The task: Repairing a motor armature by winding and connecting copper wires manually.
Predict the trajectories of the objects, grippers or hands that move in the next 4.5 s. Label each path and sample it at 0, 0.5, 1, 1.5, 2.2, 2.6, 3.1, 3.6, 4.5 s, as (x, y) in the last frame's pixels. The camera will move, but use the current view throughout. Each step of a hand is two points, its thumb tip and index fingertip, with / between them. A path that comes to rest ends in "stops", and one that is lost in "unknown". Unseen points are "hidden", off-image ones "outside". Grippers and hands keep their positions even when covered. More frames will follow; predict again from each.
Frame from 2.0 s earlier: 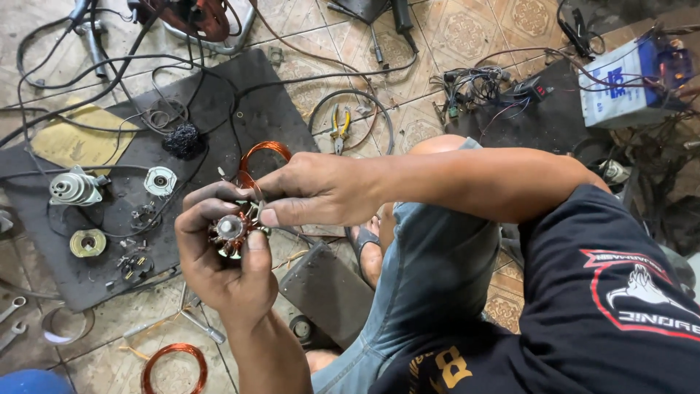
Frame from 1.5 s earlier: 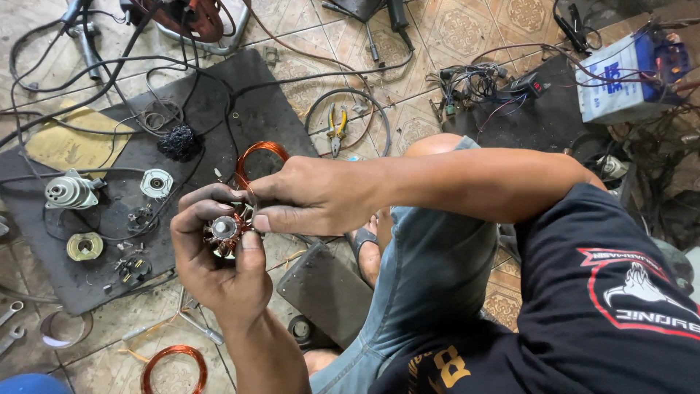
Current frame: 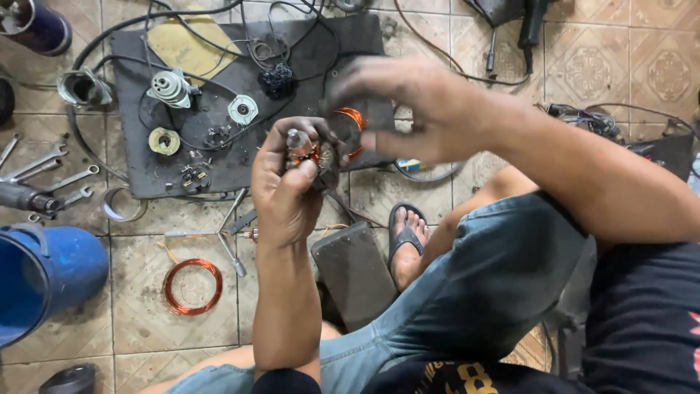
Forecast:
motor armature with copper windings: (310, 160) (319, 166) (330, 160) (325, 163) (325, 168) (324, 164) (333, 174) (326, 169) (314, 174)
left hand: (311, 167)/(308, 130) (311, 171)/(323, 128) (324, 176)/(335, 133) (325, 169)/(322, 130) (327, 177)/(332, 139) (332, 171)/(331, 139) (346, 180)/(347, 156) (336, 183)/(342, 155) (324, 173)/(318, 151)
right hand: (369, 136)/(338, 103) (346, 159)/(343, 144) (354, 156)/(352, 141) (356, 155)/(358, 146) (359, 157)/(370, 144) (356, 159)/(351, 144) (352, 169)/(387, 176) (359, 161)/(379, 153) (374, 187)/(332, 177)

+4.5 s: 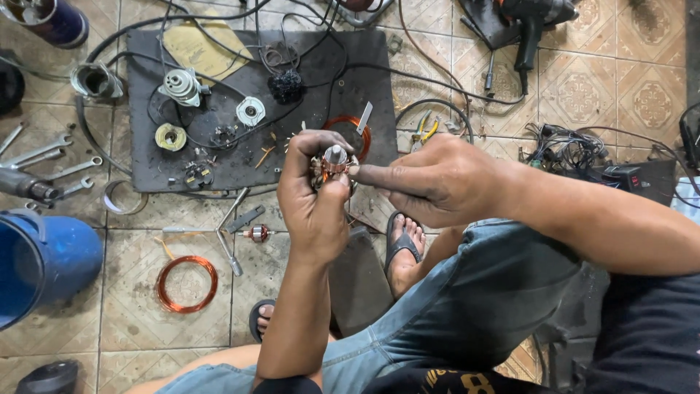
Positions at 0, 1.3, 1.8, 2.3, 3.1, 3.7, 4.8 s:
motor armature with copper windings: (334, 171) (297, 175) (244, 158) (196, 155) (270, 202) (300, 171) (310, 172)
left hand: (343, 171)/(338, 150) (283, 179)/(279, 132) (224, 169)/(217, 124) (162, 167)/(156, 121) (266, 221)/(290, 174) (268, 185)/(306, 137) (344, 202)/(302, 137)
right hand: (392, 186)/(352, 175) (405, 121)/(390, 115) (378, 125)/(359, 97) (331, 203)/(293, 170) (359, 146)/(325, 105) (337, 204)/(302, 147) (333, 194)/(328, 134)

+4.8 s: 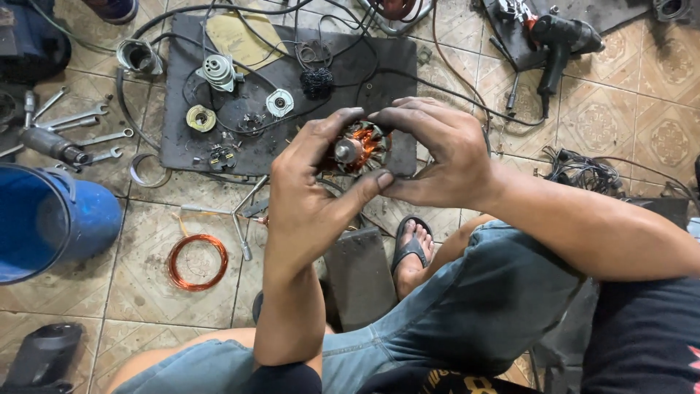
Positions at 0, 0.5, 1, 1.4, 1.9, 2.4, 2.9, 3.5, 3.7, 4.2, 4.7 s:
motor armature with copper windings: (359, 149) (379, 157) (375, 158) (392, 115) (407, 135) (395, 134) (397, 135) (386, 136) (383, 126) (375, 111) (371, 110)
left hand: (389, 180)/(361, 112) (385, 188)/(378, 118) (384, 187)/(377, 124) (332, 173)/(324, 93) (364, 161)/(370, 112) (376, 174)/(373, 113) (368, 171)/(378, 121) (354, 164)/(373, 101) (370, 155)/(371, 101) (346, 127)/(366, 110) (343, 125)/(361, 103)
right hand: (373, 176)/(380, 116) (377, 176)/(397, 118) (376, 181)/(392, 122) (399, 161)/(400, 93) (419, 178)/(408, 94) (406, 176)/(413, 102) (408, 185)/(412, 106) (423, 138)/(391, 137) (419, 125)/(401, 147) (430, 95)/(408, 139) (426, 96)/(397, 130)

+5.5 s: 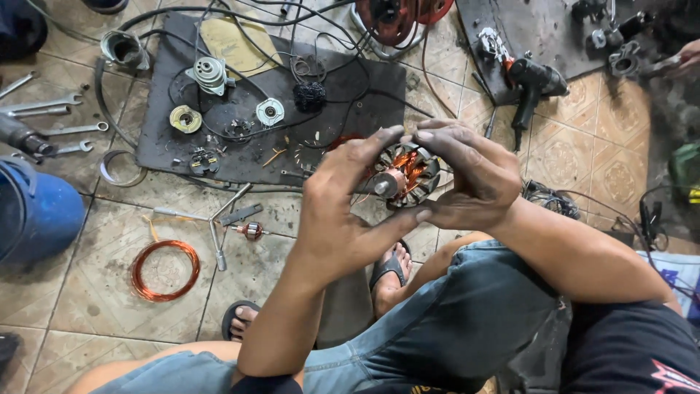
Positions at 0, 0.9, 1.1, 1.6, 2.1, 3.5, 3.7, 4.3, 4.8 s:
motor armature with copper windings: (406, 174) (393, 198) (379, 184) (366, 175) (365, 180) (371, 205) (366, 202) (355, 204) (347, 195)
left hand: (422, 223)/(396, 132) (397, 237)/(404, 163) (386, 221)/(393, 151) (358, 211)/(381, 143) (358, 206)/(379, 156) (370, 222)/(374, 177) (373, 229)/(382, 165) (367, 219)/(373, 187) (347, 212)/(346, 174)
right hand: (407, 208)/(424, 138) (419, 188)/(396, 165) (407, 192)/(407, 176) (399, 189)/(410, 185) (398, 188)/(411, 182) (405, 209)/(429, 203) (400, 199)/(419, 198) (384, 192)/(439, 209) (374, 191)/(417, 220)

